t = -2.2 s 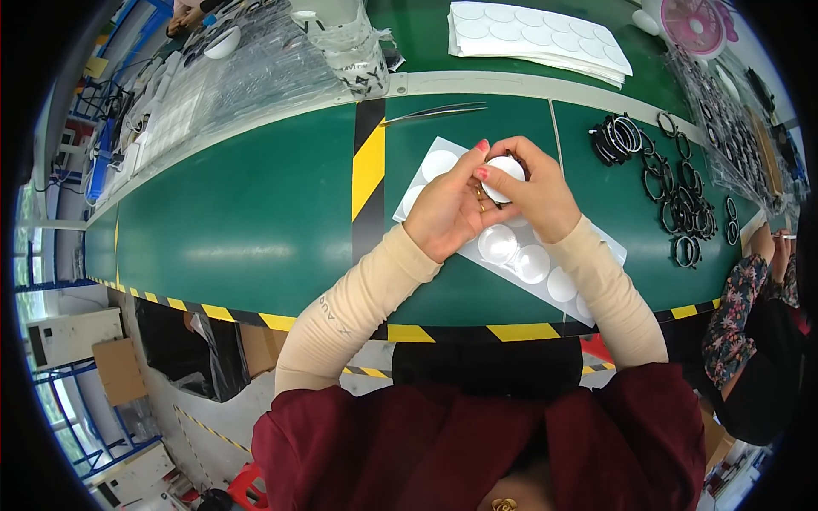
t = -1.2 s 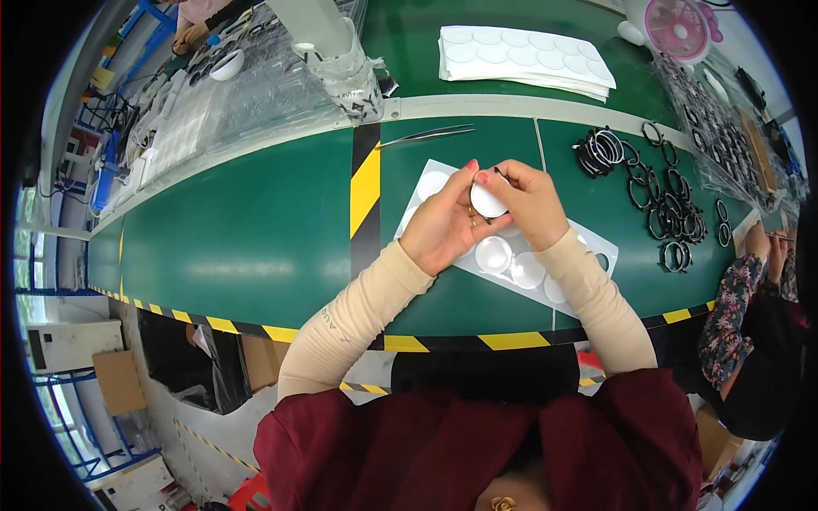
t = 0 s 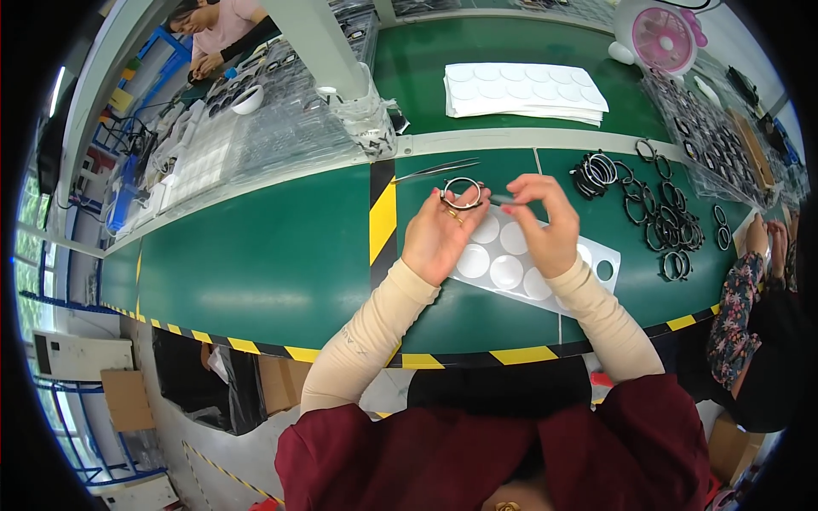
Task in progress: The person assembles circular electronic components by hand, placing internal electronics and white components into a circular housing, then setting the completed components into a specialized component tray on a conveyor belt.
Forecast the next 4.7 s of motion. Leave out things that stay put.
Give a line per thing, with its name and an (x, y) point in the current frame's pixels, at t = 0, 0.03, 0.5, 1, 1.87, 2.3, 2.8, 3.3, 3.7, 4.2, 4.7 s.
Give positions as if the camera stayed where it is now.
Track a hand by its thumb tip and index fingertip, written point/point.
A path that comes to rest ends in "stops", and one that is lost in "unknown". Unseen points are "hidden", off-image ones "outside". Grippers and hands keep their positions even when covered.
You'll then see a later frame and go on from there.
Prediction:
black circular housing ring: (461, 194) (460, 193) (468, 192) (473, 191) (496, 222) (493, 224) (497, 221) (495, 222) (492, 219) (463, 194) (497, 214)
white round disc: (504, 199) (506, 192) (507, 155) stops
thin white ring-shaped adhesive liner: (461, 193) (460, 192) (468, 192) (473, 191) (496, 222) (493, 224) (497, 221) (495, 222) (492, 219) (463, 194) (497, 214)
left hand: (443, 189)/(456, 199) (442, 189)/(452, 196) (454, 196)/(457, 191) (472, 205)/(474, 190) (469, 194)/(502, 202) (467, 196)/(501, 203) (469, 195)/(497, 203) (466, 195)/(497, 201) (466, 196)/(497, 200) (435, 180)/(470, 174) (465, 193)/(506, 197)
right hand: (511, 204)/(518, 189) (518, 197)/(524, 183) (509, 175)/(512, 162) (493, 190)/(489, 167) (497, 211)/(485, 201) (504, 209)/(487, 197) (494, 207)/(486, 193) (503, 208)/(486, 192) (508, 206)/(489, 190) (501, 199)/(499, 177) (490, 215)/(489, 186)

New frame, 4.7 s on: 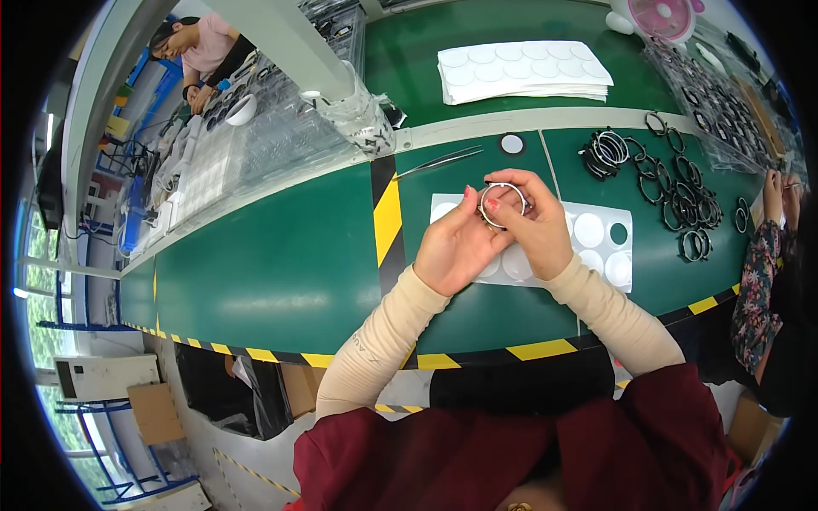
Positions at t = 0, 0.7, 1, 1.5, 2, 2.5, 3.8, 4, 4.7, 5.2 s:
right hand: (495, 207)/(492, 176) (499, 202)/(498, 185) (499, 200)/(499, 186) (506, 200)/(502, 188) (512, 199)/(502, 187) (504, 201)/(500, 189) (501, 201)/(499, 190) (508, 198)/(501, 187) (503, 203)/(494, 179) (520, 199)/(499, 183)

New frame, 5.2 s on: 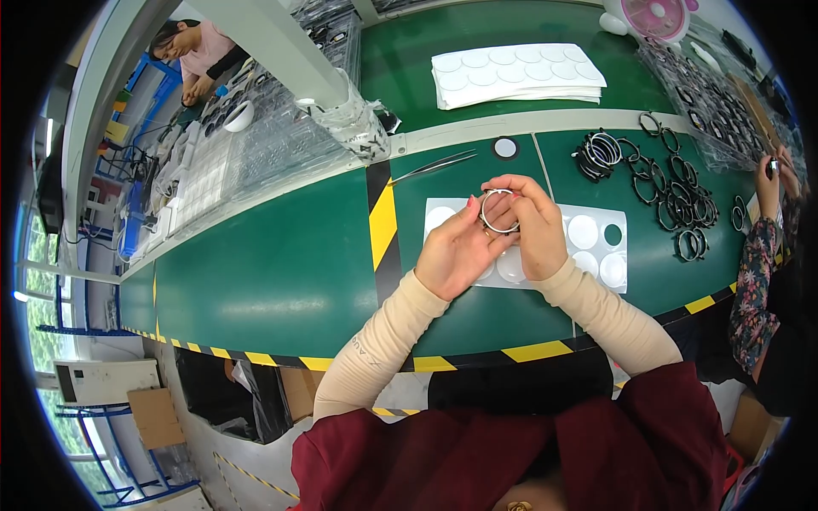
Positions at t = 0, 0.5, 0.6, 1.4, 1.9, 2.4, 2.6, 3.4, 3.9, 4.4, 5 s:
black circular housing ring: (500, 211) (484, 203) (481, 204) (486, 196) (473, 202) stops
thin white ring-shaped adhesive liner: (500, 211) (484, 203) (481, 204) (489, 196) hidden hidden hidden hidden hidden hidden hidden
left hand: (472, 194)/(507, 190) (446, 184)/(492, 183) (444, 182)/(491, 183) (468, 200)/(486, 166) (465, 219)/(473, 179) (475, 219)/(477, 178) (474, 219)/(477, 180) (462, 216)/(466, 175) (463, 217)/(465, 173) (471, 220)/(471, 176) (471, 220)/(471, 178)
right hand: (516, 202)/(495, 186) (500, 208)/(484, 180) (492, 211)/(486, 181) (506, 187)/(484, 190) (485, 193)/(475, 206) (489, 193)/(484, 208) stops

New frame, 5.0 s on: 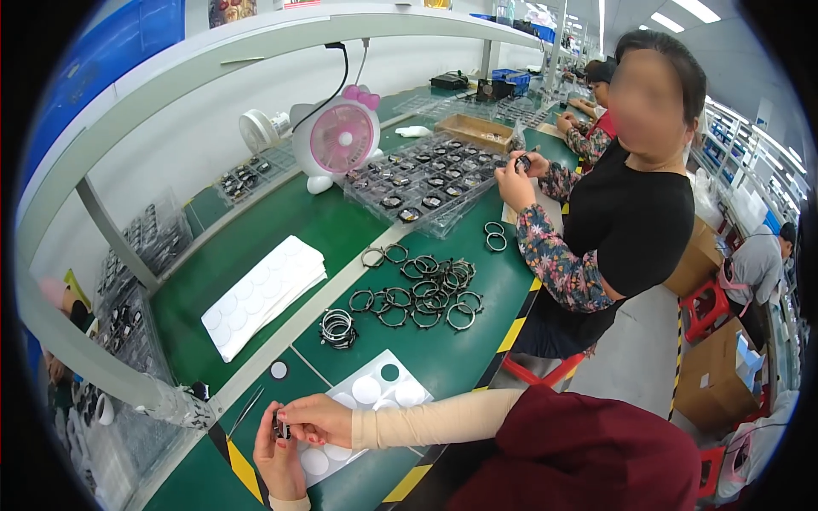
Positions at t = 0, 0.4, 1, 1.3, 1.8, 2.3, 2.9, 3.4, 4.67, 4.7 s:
black circular housing ring: (280, 425) (282, 422) (287, 418) (262, 422) (266, 425) (270, 423) (274, 420) (424, 204) hidden hidden
thin white ring-shaped adhesive liner: hidden hidden (288, 416) (281, 424) (294, 379) (267, 343) (248, 400) (286, 423) (296, 412) (295, 412)
left hand: (281, 440)/(270, 407) (284, 439)/(273, 405) (281, 427)/(276, 398) (232, 427)/(250, 398) (231, 425)/(257, 399) (235, 421)/(264, 399) (242, 423)/(275, 397) (252, 414)/(280, 389) (300, 424)/(291, 402) (300, 425)/(291, 403)
right hand: (282, 411)/(294, 425) (285, 410)/(295, 423) (289, 405)/(293, 416) (295, 415)/(297, 425) (302, 373)/(301, 385) (273, 352)/(274, 346) (285, 427)/(240, 394) (419, 199)/(433, 166) (300, 413)/(307, 420) (300, 413)/(305, 421)

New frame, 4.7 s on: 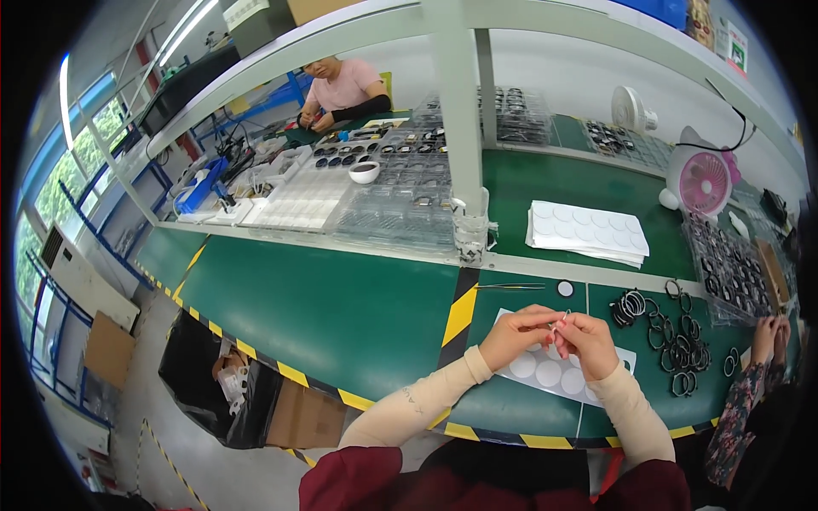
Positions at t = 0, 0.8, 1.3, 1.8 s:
left hand: (548, 334)/(560, 315) (506, 308)/(518, 305) (199, 335)/(196, 328) (226, 357)/(230, 365)
right hand: (562, 326)/(556, 335) (538, 353)/(526, 326) (540, 355)/(537, 353) (556, 394)/(547, 394)

